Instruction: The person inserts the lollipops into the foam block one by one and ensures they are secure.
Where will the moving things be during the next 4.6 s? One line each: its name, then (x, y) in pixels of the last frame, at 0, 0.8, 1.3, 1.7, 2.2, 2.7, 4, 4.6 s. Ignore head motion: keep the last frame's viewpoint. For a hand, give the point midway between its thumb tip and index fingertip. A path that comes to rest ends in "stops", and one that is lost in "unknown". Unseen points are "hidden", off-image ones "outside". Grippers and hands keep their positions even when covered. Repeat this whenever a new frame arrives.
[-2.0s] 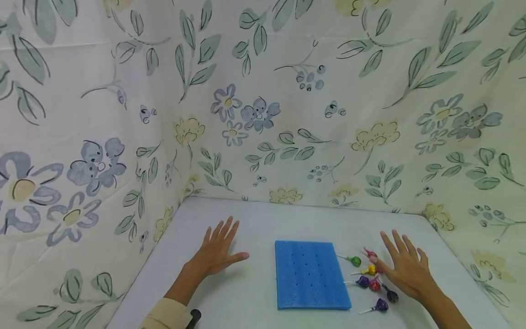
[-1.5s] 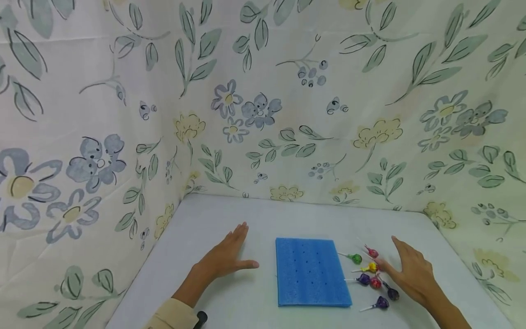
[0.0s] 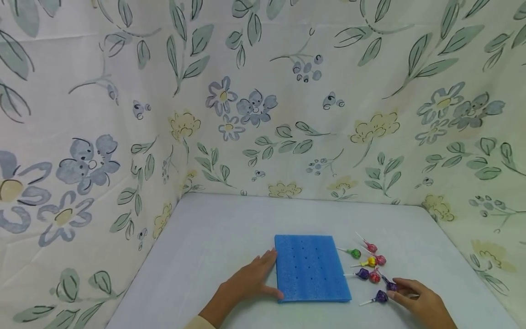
purple lollipop: (390, 286) (391, 286) (394, 285) (393, 276) (381, 266) (373, 259) (328, 247) (310, 239)
right hand: (389, 289) (387, 291) (391, 290) (389, 279) (376, 267) (366, 254) (324, 252) (306, 244)

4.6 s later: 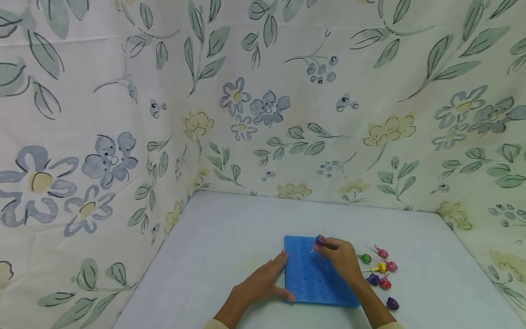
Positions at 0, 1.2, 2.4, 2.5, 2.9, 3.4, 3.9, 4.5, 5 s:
purple lollipop: (320, 241) (305, 242) stops
right hand: (316, 246) (302, 248) (324, 250) (328, 252) (343, 261) (363, 267) (382, 275) (391, 284) (392, 291)

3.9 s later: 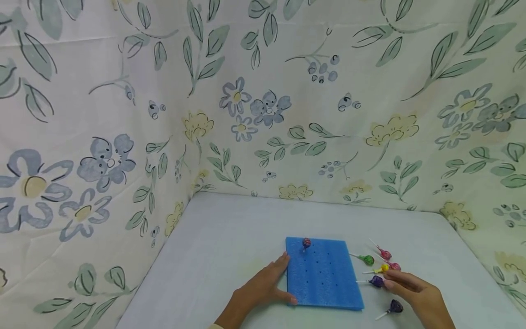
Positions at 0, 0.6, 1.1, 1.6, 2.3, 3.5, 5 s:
purple lollipop: (394, 307) (394, 307) (394, 307) (394, 308) (395, 308) (389, 283) (360, 268)
right hand: (385, 277) (394, 286) (396, 293) (393, 304) (394, 314) (387, 280) (356, 272)

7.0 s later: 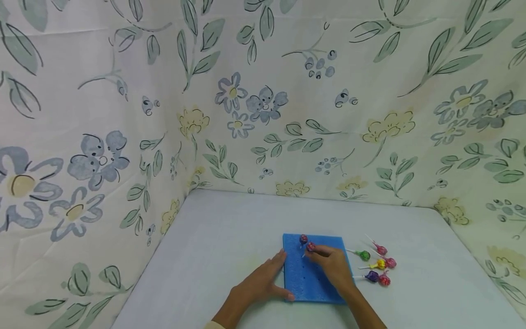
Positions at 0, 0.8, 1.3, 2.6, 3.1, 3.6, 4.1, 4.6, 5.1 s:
right hand: (306, 252) (304, 255) (303, 256) (326, 258) (348, 258) (366, 260) (377, 263) (383, 267) (395, 275)

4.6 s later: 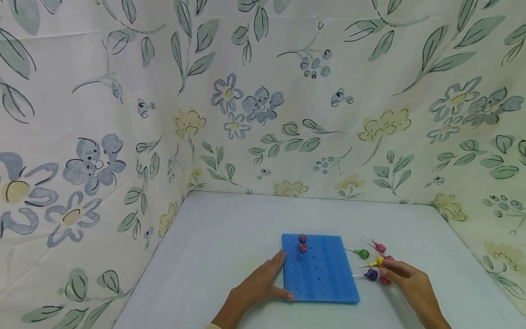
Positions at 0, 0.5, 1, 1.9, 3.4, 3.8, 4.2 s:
pink-red lollipop: (385, 280) (392, 281) (389, 282) (382, 284) (374, 263) (366, 259) (353, 254)
right hand: (381, 265) (394, 273) (392, 281) (386, 287) (376, 270) (365, 265) (350, 259)

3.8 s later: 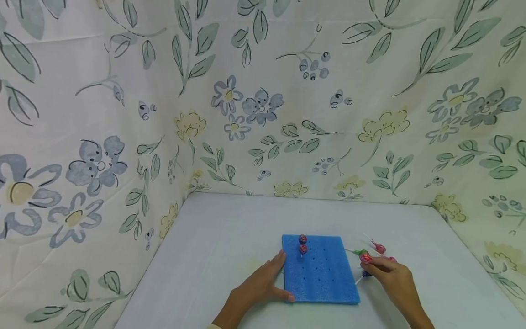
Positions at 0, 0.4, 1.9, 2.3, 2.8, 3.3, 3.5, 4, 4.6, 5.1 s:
pink-red lollipop: (366, 260) (353, 255) (316, 256) (310, 257) (306, 259) stops
right hand: (365, 265) (350, 260) (312, 262) (306, 264) (304, 266) (304, 268) (304, 267) (311, 264) (330, 263) (346, 265)

